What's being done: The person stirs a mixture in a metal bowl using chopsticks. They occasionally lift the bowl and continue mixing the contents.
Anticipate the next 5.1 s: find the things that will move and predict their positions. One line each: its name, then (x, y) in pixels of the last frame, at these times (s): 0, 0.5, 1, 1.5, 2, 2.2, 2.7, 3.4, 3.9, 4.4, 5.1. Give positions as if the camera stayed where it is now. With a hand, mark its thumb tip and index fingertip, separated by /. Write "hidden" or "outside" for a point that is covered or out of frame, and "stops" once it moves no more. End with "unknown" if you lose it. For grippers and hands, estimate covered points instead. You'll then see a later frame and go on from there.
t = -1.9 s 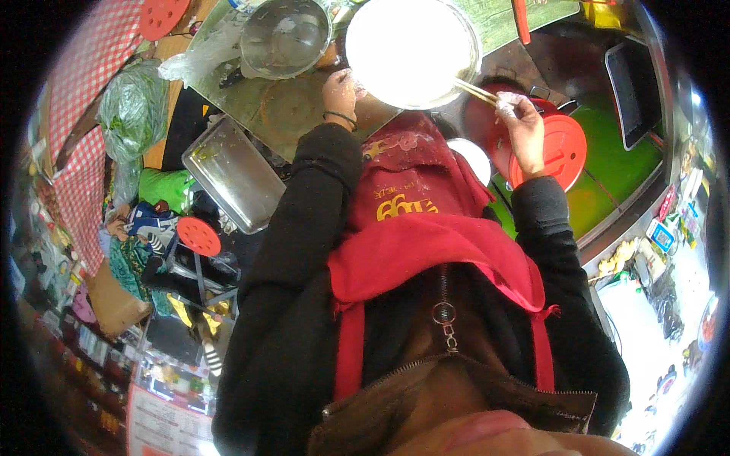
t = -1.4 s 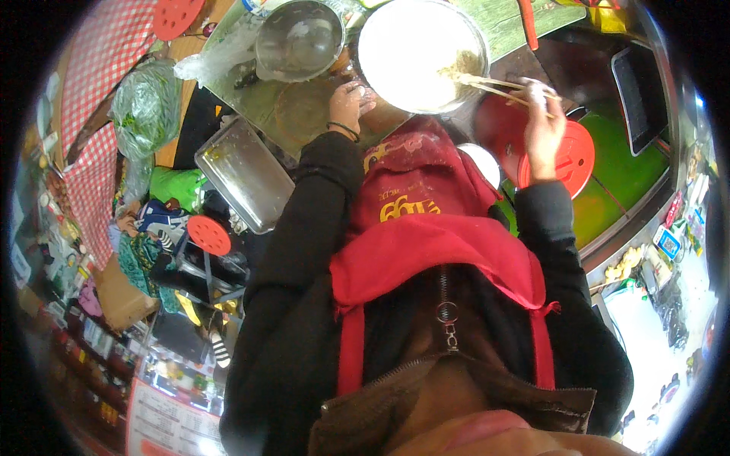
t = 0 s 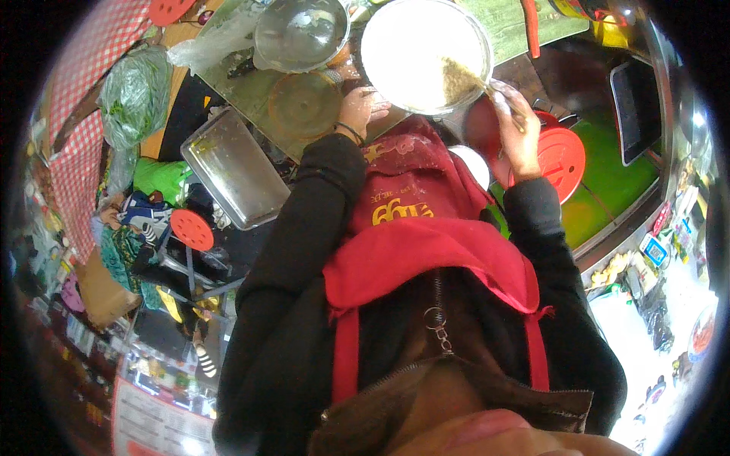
pair of wooden chopsticks: (481, 83) (608, 212) (614, 328) (410, 99) (554, 91) (612, 195) (623, 192) (496, 60) (472, 60) (464, 51) (579, 97)
right hand: (503, 94)/(499, 84) (680, 206)/(685, 177) (702, 252)/(708, 243) (428, 107)/(416, 93) (617, 115)/(609, 99) (690, 219)/(683, 200) (686, 247)/(683, 229) (513, 63)/(506, 55) (480, 58)/(477, 52) (474, 51)/(471, 42) (646, 110)/(644, 85)

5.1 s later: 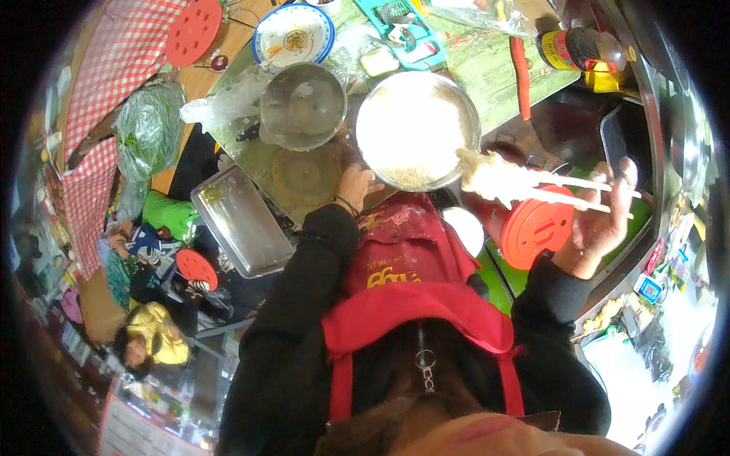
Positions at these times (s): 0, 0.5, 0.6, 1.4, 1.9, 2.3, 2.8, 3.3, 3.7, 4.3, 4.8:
pair of wooden chopsticks: (547, 188) (596, 332) (595, 333) (440, 118) (415, 140) (443, 164) (457, 173) stops
left hand: (369, 172)/(376, 166) (367, 176)/(373, 169) (368, 176)/(373, 169) (377, 171)/(378, 168) (380, 170)/(381, 169) (316, 159)/(323, 159) (265, 184)/(296, 159) (397, 114)/(421, 114) (405, 108)/(421, 100) (373, 162)/(367, 141) (364, 277)/(367, 278)
right hand: (619, 186)/(621, 157) (674, 294)/(684, 300) (674, 295)/(682, 296) (449, 136)/(442, 124) (417, 154)/(411, 146) (449, 181)/(446, 168) (477, 168)/(474, 148) (413, 130)/(424, 110) (438, 121)/(454, 103) (532, 119)/(505, 89) (313, 165)/(299, 147)

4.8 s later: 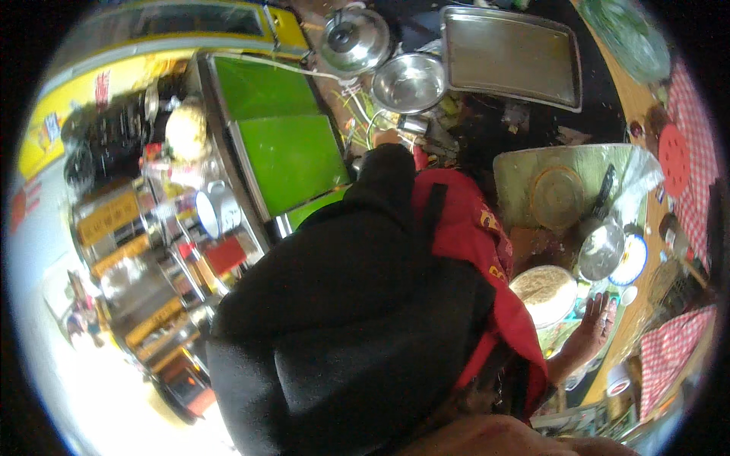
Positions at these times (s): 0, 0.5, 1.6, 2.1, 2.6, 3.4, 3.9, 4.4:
left hand: (405, 141)/(400, 141) (410, 167)/(401, 169) (296, 198)/(291, 202) (336, 191)/(333, 193) (351, 189)/(367, 193) (358, 203)/(363, 200) (367, 175)/(369, 170) (426, 75)/(440, 79)
right hand: (602, 314)/(609, 299) (602, 307)/(607, 295) (612, 251)/(614, 233) (605, 262)/(608, 244) (586, 264)/(591, 247) (572, 256)/(576, 242) (563, 297)/(569, 286) (471, 378)/(478, 379)

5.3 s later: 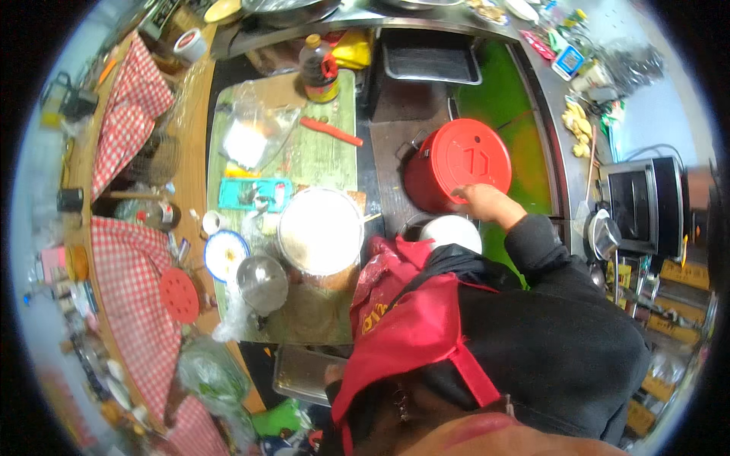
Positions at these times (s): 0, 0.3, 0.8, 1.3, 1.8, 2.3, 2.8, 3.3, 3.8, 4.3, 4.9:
pair of wooden chopsticks: (367, 219) (367, 219) (367, 219) (363, 217) (359, 215) (357, 226) (333, 219) (308, 240) (304, 215) (311, 234) (332, 236)
left hand: (346, 365)/(344, 365) (333, 353)/(331, 348) (333, 341)/(324, 339) (360, 364)/(355, 362) (371, 370)/(368, 364) (345, 329)/(340, 326) (357, 334)/(350, 332) stops
right hand: (456, 207)/(454, 194) (449, 217)/(445, 206) (403, 220)/(380, 207) (228, 323)/(200, 314) (365, 215)/(356, 197) (364, 223)/(365, 216) (353, 205)/(346, 205) (314, 227)/(310, 226) (316, 195)/(316, 193) (323, 216)/(317, 219) (342, 228)/(337, 225)

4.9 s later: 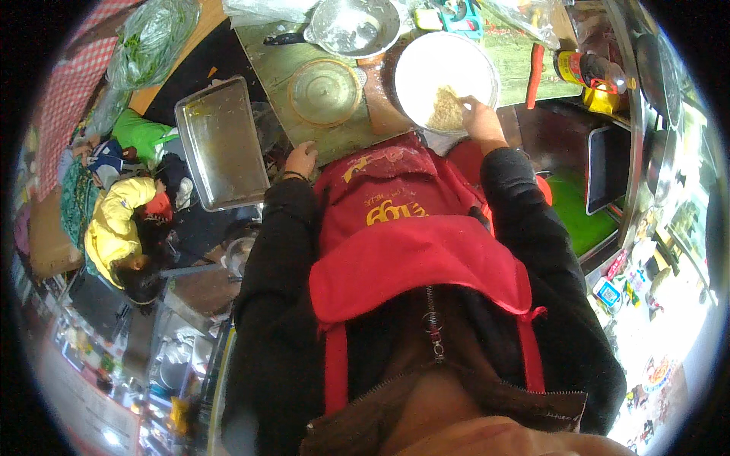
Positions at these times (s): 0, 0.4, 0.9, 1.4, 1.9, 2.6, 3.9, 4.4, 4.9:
pair of wooden chopsticks: (460, 101) (462, 116) (462, 121) (465, 127) (463, 110) (456, 81) (478, 94) (472, 82) (472, 85)
left hand: (314, 152)/(311, 144) (301, 161)/(298, 152) (300, 161)/(297, 153) (301, 164)/(298, 158) (310, 157)/(307, 150) (301, 157)/(297, 149) (308, 165)/(304, 158) (308, 178)/(304, 169) (311, 175)/(305, 165)
right hand: (465, 108)/(462, 100) (465, 122)/(467, 116) (456, 125)/(457, 122) (478, 123)/(478, 120) (469, 108)/(477, 99) (454, 85)/(454, 75) (480, 99)/(480, 93) (474, 82)/(473, 78) (473, 85)/(471, 79)

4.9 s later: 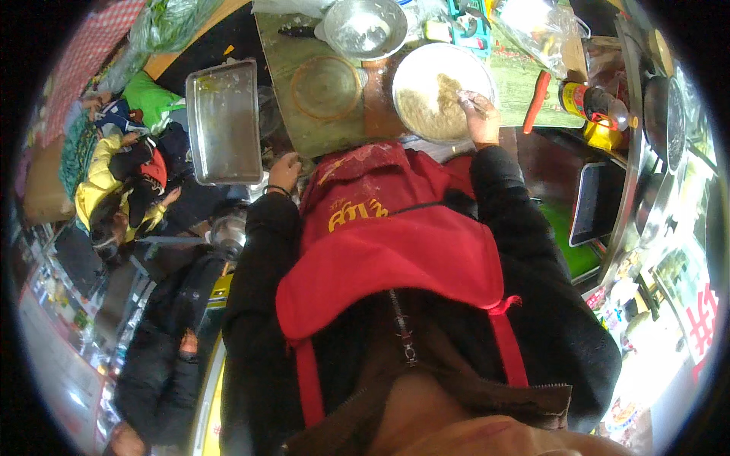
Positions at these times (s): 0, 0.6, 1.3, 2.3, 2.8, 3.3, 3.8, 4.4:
pair of wooden chopsticks: (465, 99) (470, 90) (462, 95) (463, 93) (489, 108) (482, 115) (479, 80) (489, 119)
left hand: (298, 163)/(295, 153) (297, 164)/(295, 155) (302, 162)/(300, 152) (305, 164)/(301, 155) (304, 162)/(302, 152) (305, 161)/(302, 150) (309, 163)/(305, 154) (306, 173)/(303, 167)
right hand: (466, 99)/(466, 93) (478, 84)/(477, 80) (465, 94)/(464, 89) (465, 92)/(467, 86) (499, 104)/(501, 98) (490, 117)/(492, 111) (489, 76)/(490, 68) (495, 141)/(498, 133)

